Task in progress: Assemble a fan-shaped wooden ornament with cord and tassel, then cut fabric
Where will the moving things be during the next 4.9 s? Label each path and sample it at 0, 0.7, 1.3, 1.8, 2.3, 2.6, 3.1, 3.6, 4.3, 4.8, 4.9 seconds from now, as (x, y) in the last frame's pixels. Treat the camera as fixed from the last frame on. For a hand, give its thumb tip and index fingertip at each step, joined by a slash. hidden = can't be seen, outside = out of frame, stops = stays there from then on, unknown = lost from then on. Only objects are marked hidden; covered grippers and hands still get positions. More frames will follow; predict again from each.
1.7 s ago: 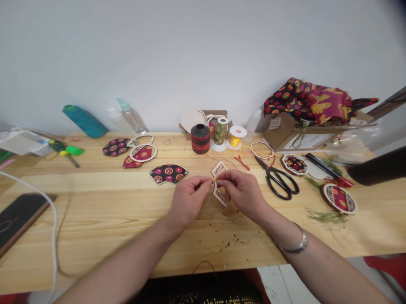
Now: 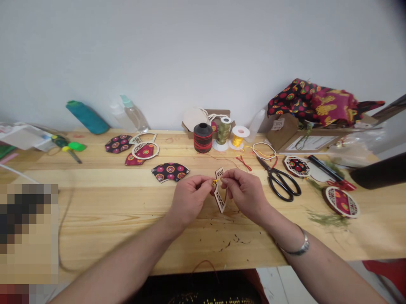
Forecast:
fan-shaped wooden frame with tassel: (220, 191) (216, 184) (222, 181) (218, 185) (217, 184) (218, 184) (218, 188) (223, 188) (221, 190) (231, 200) (232, 201)
left hand: (212, 181)/(219, 186) (210, 181)/(217, 177) (214, 183)/(218, 179) (214, 182)/(218, 179) (213, 184)/(219, 183) (211, 184)/(217, 185) (212, 177)/(216, 180) (218, 181)/(219, 173) (217, 182)/(220, 184) (219, 196)/(227, 199) (220, 199)/(230, 199)
right hand: (224, 179)/(220, 182) (214, 185)/(209, 185) (217, 184)/(215, 186) (222, 182)/(220, 183) (226, 182)/(224, 187) (222, 186)/(223, 189) (229, 172)/(225, 171) (227, 169)/(228, 176) (225, 174)/(227, 178) (223, 179)/(227, 184) (224, 178)/(228, 184)

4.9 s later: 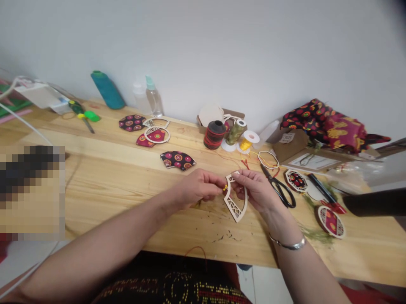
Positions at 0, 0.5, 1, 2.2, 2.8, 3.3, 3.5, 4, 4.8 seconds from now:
fan-shaped wooden frame with tassel: (236, 197) (236, 195) (235, 194) (240, 203) (238, 191) (228, 163) (229, 171) (229, 176) (224, 176)
left hand: (226, 193)/(234, 195) (231, 187)/(234, 196) (231, 187)/(232, 196) (231, 200)/(230, 199) (230, 190)/(229, 195) (225, 169)/(223, 169) (225, 170)/(225, 171) (224, 171)/(222, 174) (220, 172)/(221, 169)
right hand: (232, 174)/(233, 182) (235, 172)/(233, 178) (236, 174)/(234, 178) (231, 185)/(227, 184) (242, 163)/(230, 163) (254, 157)/(236, 168) (237, 168)/(236, 179) (266, 154)/(263, 154) (250, 164)/(247, 168)

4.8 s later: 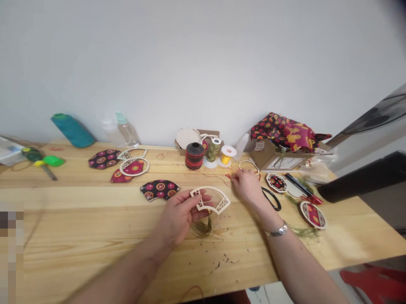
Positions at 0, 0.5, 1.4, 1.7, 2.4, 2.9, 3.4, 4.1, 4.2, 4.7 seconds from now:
fan-shaped wooden frame with tassel: (210, 198) (210, 199) (204, 209) (203, 208) (208, 204) (207, 201) (206, 199) (211, 192) stops
short red cord loop: (230, 177) (221, 183) (213, 186) (213, 195) (213, 194) (226, 175) (220, 181) stops
left hand: (205, 195)/(205, 191) (207, 193)/(206, 193) (208, 202)/(214, 193) (213, 201)/(217, 199) (213, 201)/(209, 188) (198, 191)/(206, 191) (197, 189)/(207, 190) (213, 199)/(215, 202) (212, 198)/(215, 203) (214, 202)/(212, 205)
right hand: (235, 178)/(233, 182) (223, 186)/(224, 191) (216, 195)/(209, 186) (215, 198)/(212, 199) (219, 196)/(215, 200) (226, 179)/(225, 181) (221, 185)/(220, 185) (220, 188)/(217, 189) stops

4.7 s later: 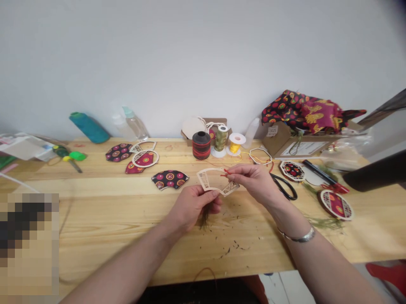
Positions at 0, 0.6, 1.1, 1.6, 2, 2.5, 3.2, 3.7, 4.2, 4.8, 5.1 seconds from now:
fan-shaped wooden frame with tassel: (217, 180) (216, 182) (217, 180) (217, 179) (217, 178) (217, 198) (220, 199) (224, 204) (215, 197) (220, 205) (220, 204)
short red cord loop: (226, 173) (224, 175) (226, 173) (226, 173) (227, 173) (220, 187) (223, 177) (223, 180) (230, 181) (223, 189) (226, 181)
left hand: (221, 191)/(220, 194) (220, 195)/(216, 199) (218, 192)/(219, 192) (219, 194)/(216, 196) (214, 188)/(217, 182) (215, 184)/(215, 182) (217, 188)/(220, 189) (219, 187)/(217, 200) (225, 190)/(226, 197) (219, 191)/(225, 199) (218, 189)/(221, 201)
right hand: (227, 177)/(226, 177) (227, 178)/(225, 179) (228, 177)/(225, 176) (228, 177)/(225, 177) (229, 176)/(226, 176) (222, 189)/(220, 190) (224, 178)/(223, 182) (225, 188)/(224, 181) (225, 193)/(225, 193) (226, 192)/(226, 195) (225, 184)/(225, 187)

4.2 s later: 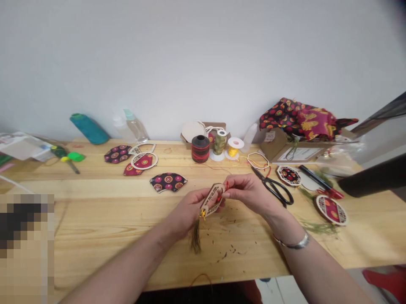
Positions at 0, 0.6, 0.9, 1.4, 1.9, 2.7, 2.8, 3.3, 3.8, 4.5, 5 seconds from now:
fan-shaped wooden frame with tassel: (213, 200) (218, 208) (218, 207) (214, 207) (212, 200) (215, 206) (215, 206) (214, 206) (213, 204) stops
short red cord loop: (227, 185) (221, 193) (224, 185) (220, 187) (220, 186) (219, 187) (219, 187) (217, 190) (217, 186) (216, 188) (214, 189)
left hand: (223, 194)/(223, 200) (217, 194)/(223, 202) (216, 192)/(218, 205) (215, 192)/(215, 197) (213, 191)/(215, 187) (217, 194)/(217, 193) (216, 194)/(216, 193) (213, 192)/(213, 195) stops
right hand: (222, 196)/(223, 196) (223, 195)/(223, 198) (223, 188)/(223, 190) (219, 188)/(219, 190) (219, 187)/(220, 190) (218, 189)/(218, 191) (218, 189)/(218, 191) (218, 191)/(218, 194) (222, 185)/(216, 187) (219, 186)/(217, 188) (219, 186)/(218, 190)

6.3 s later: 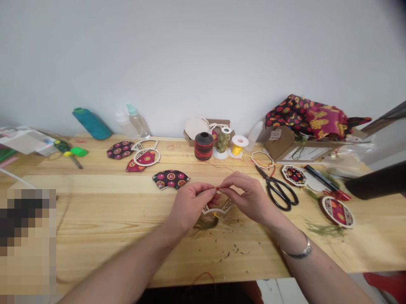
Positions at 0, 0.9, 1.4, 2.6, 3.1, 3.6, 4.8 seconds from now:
fan-shaped wooden frame with tassel: (217, 202) (216, 202) (218, 205) (214, 194) stops
short red cord loop: (218, 187) (218, 187) (218, 190) (220, 181) (216, 178) (217, 179) hidden
translucent white glue bottle: (254, 135) (254, 135) (254, 135) (260, 136) (240, 178) (247, 205) (250, 194)
left hand: (217, 189)/(219, 191) (217, 188)/(216, 191) (218, 189)/(217, 196) (211, 181)/(211, 188) (209, 177)/(208, 184) (210, 179)/(209, 185) (210, 179)/(211, 186)
right hand: (223, 188)/(219, 191) (221, 189)/(218, 188) (222, 190)/(218, 194) (255, 144)/(256, 138) (247, 187)/(233, 172) (230, 226)/(251, 190) (236, 195)/(235, 178)

